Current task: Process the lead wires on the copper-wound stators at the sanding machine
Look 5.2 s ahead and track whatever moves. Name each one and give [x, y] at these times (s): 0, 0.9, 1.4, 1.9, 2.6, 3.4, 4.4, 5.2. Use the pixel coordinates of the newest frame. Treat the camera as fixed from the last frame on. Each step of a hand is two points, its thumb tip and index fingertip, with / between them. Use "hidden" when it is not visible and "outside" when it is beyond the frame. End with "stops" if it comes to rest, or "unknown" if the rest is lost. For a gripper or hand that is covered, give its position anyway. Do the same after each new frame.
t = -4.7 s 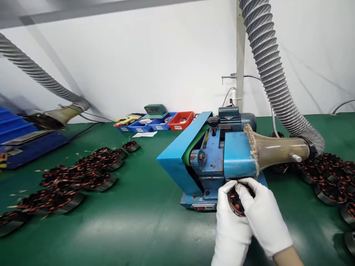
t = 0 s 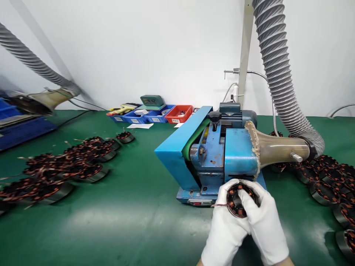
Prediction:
copper-wound stator: [242, 200] [246, 198] [246, 262] outside [239, 200] [243, 203] outside outside
left hand: [254, 206]/[238, 184] [263, 206]/[244, 184] [238, 234]/[237, 227] outside/[258, 238] [241, 192]/[236, 186] [238, 187]/[236, 190] [257, 261]/[253, 241] [257, 244]/[258, 243]

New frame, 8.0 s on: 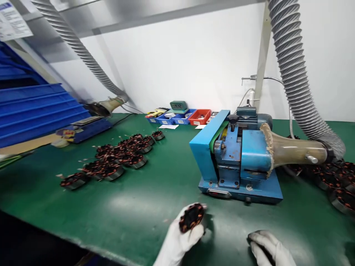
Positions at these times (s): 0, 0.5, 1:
copper-wound stator: [344, 195] [344, 195] [281, 237]

